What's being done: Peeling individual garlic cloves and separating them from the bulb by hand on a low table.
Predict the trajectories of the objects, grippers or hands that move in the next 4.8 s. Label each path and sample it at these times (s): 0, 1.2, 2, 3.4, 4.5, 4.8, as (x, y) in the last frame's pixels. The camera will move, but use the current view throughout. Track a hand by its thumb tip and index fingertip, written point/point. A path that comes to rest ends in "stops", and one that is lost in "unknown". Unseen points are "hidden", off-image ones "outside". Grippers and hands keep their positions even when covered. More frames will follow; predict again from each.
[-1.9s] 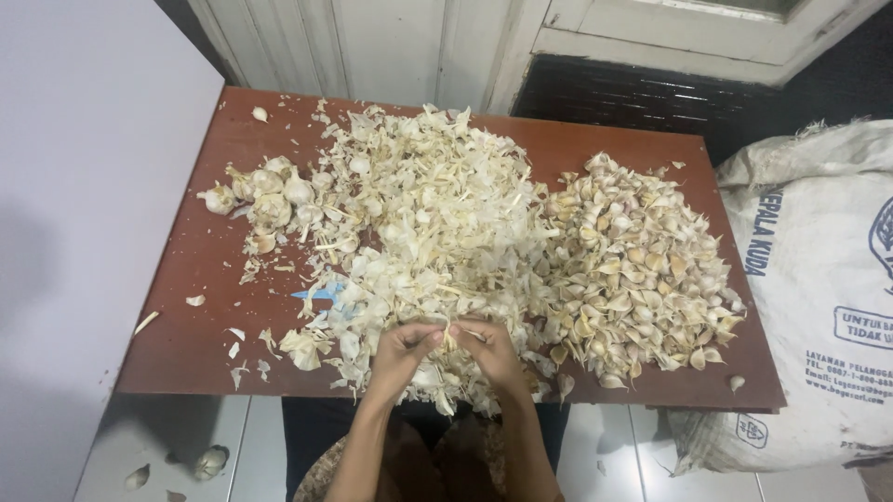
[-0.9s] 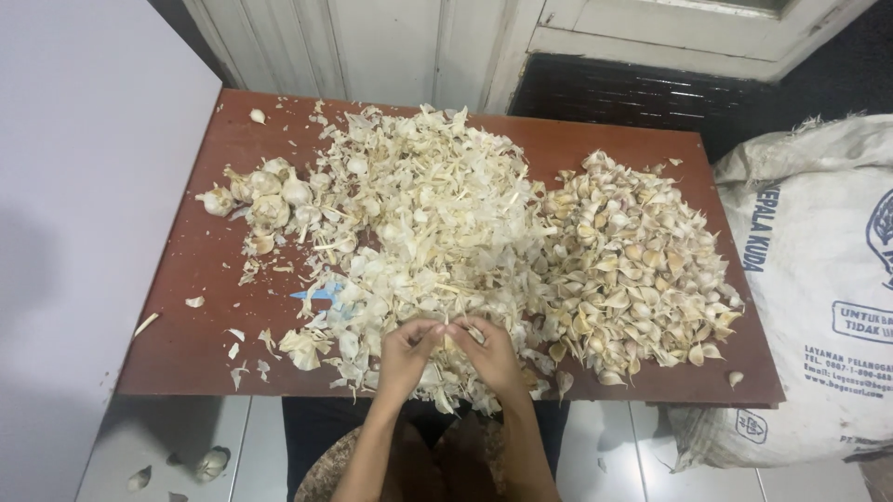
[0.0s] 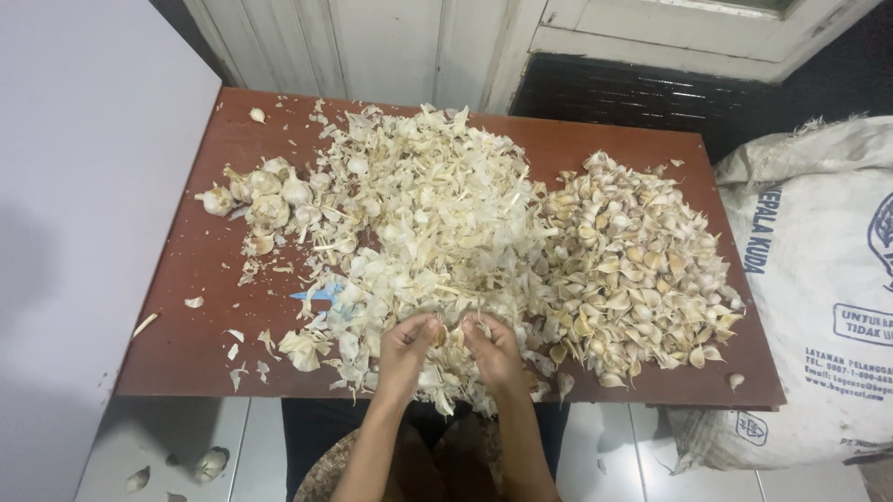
small cluster of garlic cloves: (458, 330) (538, 321) (703, 274) hidden hidden hidden
left hand: (437, 322)/(441, 316) (522, 311)/(525, 304) (709, 274)/(710, 268) (426, 311)/(430, 290) (411, 308)/(415, 284) (413, 293)/(417, 281)
right hand: (466, 322)/(462, 316) (556, 311)/(552, 311) (720, 288)/(732, 285) (448, 299)/(437, 284) (463, 300)/(468, 273) (450, 304)/(451, 281)

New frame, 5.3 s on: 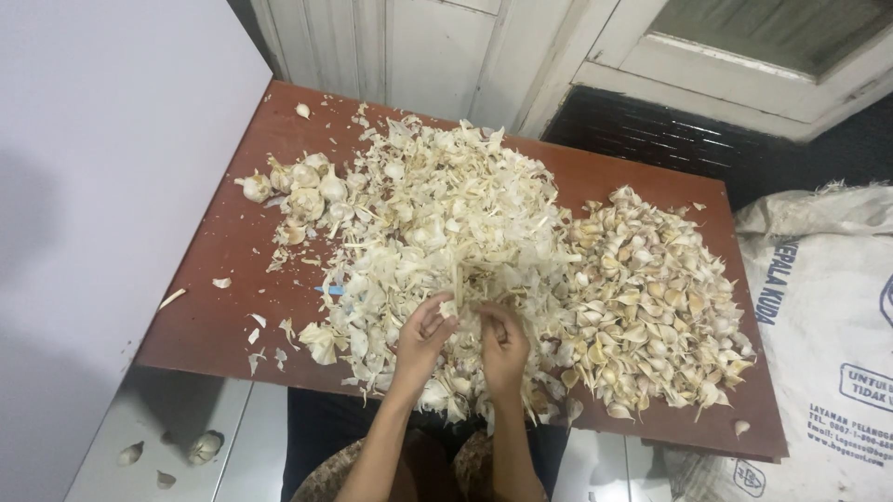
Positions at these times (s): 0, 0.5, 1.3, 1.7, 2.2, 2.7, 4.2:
partial garlic bulb with yellowish cloves: (448, 310) (456, 324) (457, 329) (452, 328) (460, 331) (461, 334) (468, 348)
left hand: (459, 318)/(453, 293) (466, 337)/(462, 311) (471, 345)/(462, 309) (460, 338)/(456, 312) (466, 343)/(460, 315) (466, 343)/(464, 319) (466, 346)/(463, 328)
right hand: (485, 316)/(478, 308) (468, 326)/(480, 302) (473, 327)/(468, 311) (500, 326)/(494, 315) (464, 339)/(470, 319) (472, 333)/(468, 319) (481, 333)/(479, 334)

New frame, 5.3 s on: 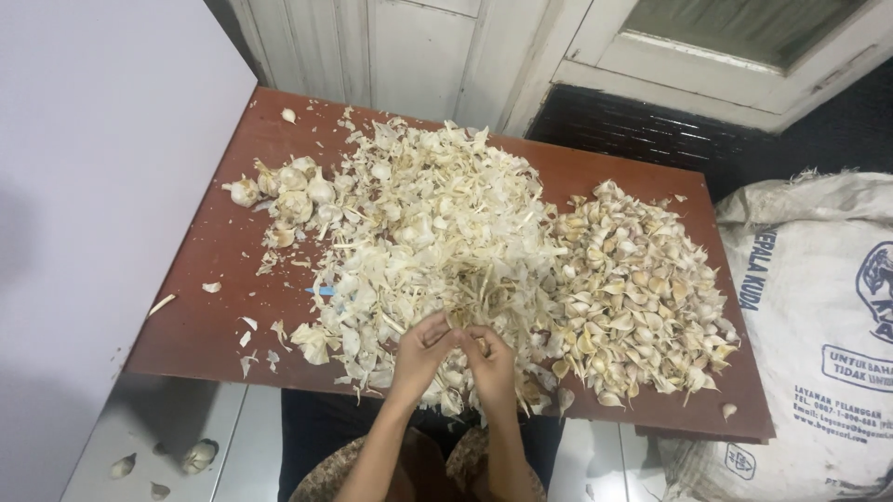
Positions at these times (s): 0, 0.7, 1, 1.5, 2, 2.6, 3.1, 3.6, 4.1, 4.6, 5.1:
partial garlic bulb with yellowish cloves: (458, 322) (461, 338) (442, 331) (459, 324) (549, 335) (719, 307) hidden hidden hidden hidden hidden
whole white garlic bulb: (293, 208) (293, 208) (293, 208) (293, 208) (293, 208) (293, 208) (293, 208) (293, 208) (305, 208) (313, 201) (452, 301)
left hand: (460, 336)/(457, 311) (454, 345)/(452, 322) (441, 340)/(441, 318) (446, 330)/(445, 312) (532, 329)/(520, 315) (720, 301)/(711, 284) (678, 296)/(682, 275) (369, 268)/(366, 242) (283, 227)/(264, 199) (300, 219)/(300, 193) (457, 311)/(449, 282)
right hand: (460, 336)/(459, 336) (476, 344)/(473, 342) (501, 341)/(507, 343) (469, 344)/(472, 315) (547, 354)/(565, 312) (699, 325)/(743, 298) (700, 309)/(742, 286) (379, 255)/(381, 227) (293, 227)/(308, 190) (306, 226)/(310, 179) (460, 314)/(466, 284)

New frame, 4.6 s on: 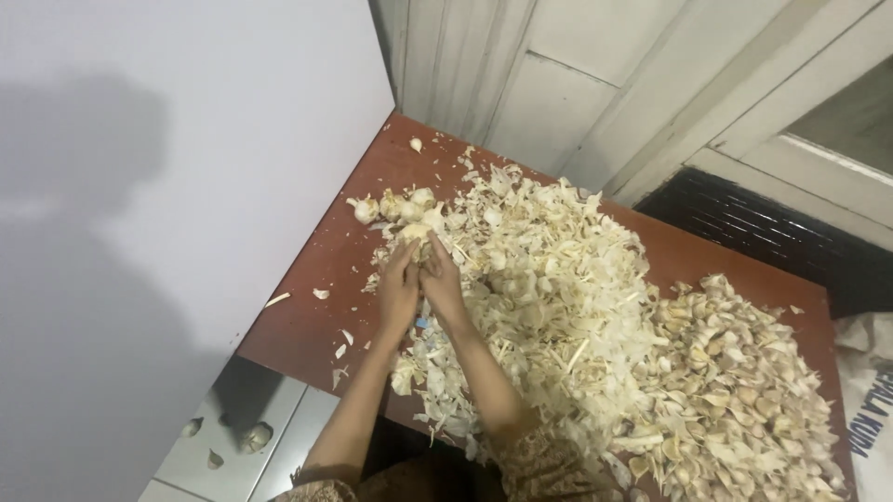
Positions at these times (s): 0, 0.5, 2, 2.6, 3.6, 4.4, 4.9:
whole white garlic bulb: (417, 240) (529, 376) (521, 402) (516, 387) (519, 390) (526, 398) (526, 405)
left hand: (414, 263)/(421, 239) (551, 402)/(547, 367) (551, 421)/(543, 387) (542, 422)/(531, 372) (534, 412)/(535, 373) (546, 423)/(542, 386) (545, 431)/(541, 393)
right hand: (419, 271)/(433, 228) (546, 401)/(558, 371) (578, 407)/(569, 405) (545, 416)/(542, 417) (562, 418)/(568, 398) (568, 417)/(569, 400) (568, 417)/(570, 412)

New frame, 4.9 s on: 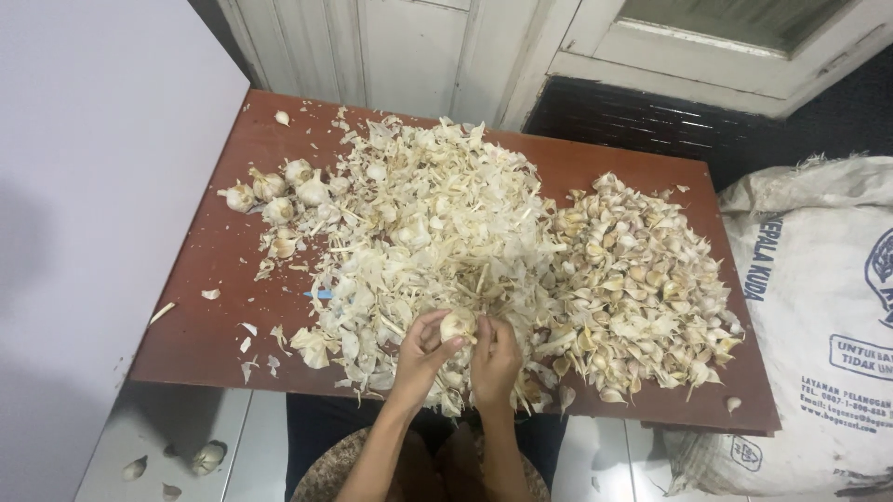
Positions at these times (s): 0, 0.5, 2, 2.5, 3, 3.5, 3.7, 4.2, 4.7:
left hand: (461, 343)/(452, 311) (444, 331)/(442, 308) (449, 332)/(441, 303) (439, 329)/(436, 337) (452, 333)/(440, 306) (448, 337)/(442, 334) (461, 341)/(451, 302) stops
right hand: (481, 324)/(483, 319) (495, 320)/(484, 314) (476, 323)/(468, 316) (485, 323)/(477, 320) (482, 311)/(487, 292) (487, 319)/(471, 318) (496, 314)/(485, 320) (458, 341)/(465, 312) (465, 338)/(474, 319)

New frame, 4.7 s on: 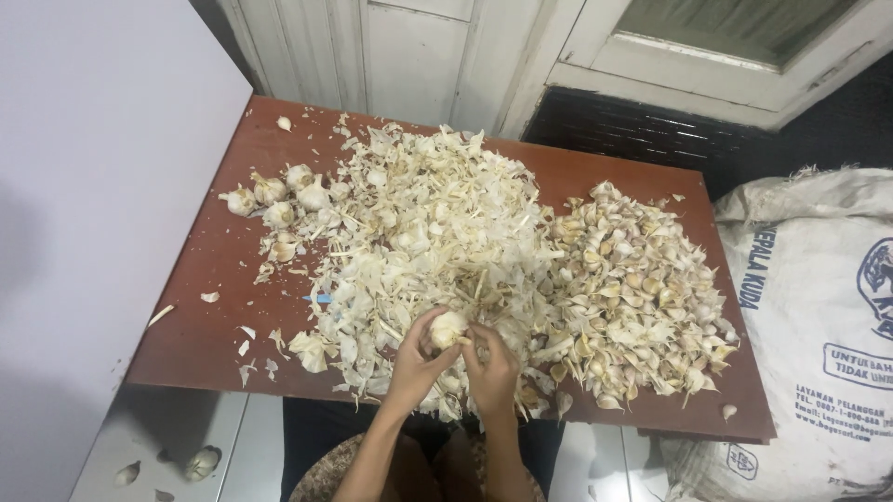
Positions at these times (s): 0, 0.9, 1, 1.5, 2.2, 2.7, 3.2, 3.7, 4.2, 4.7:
left hand: (459, 352)/(448, 307) (458, 350)/(448, 312) (457, 347)/(449, 312) (448, 353)/(442, 312) (456, 355)/(446, 308) (452, 349)/(444, 309) (448, 351)/(460, 337) (451, 353)/(458, 341) stops
right hand: (465, 343)/(474, 325) (481, 333)/(478, 322) (481, 332)/(475, 324) (485, 327)/(477, 312) (470, 333)/(472, 317) (484, 331)/(477, 325) (470, 335)/(472, 331) (470, 334)/(474, 326) (488, 331)/(477, 329) (475, 336)/(476, 328)

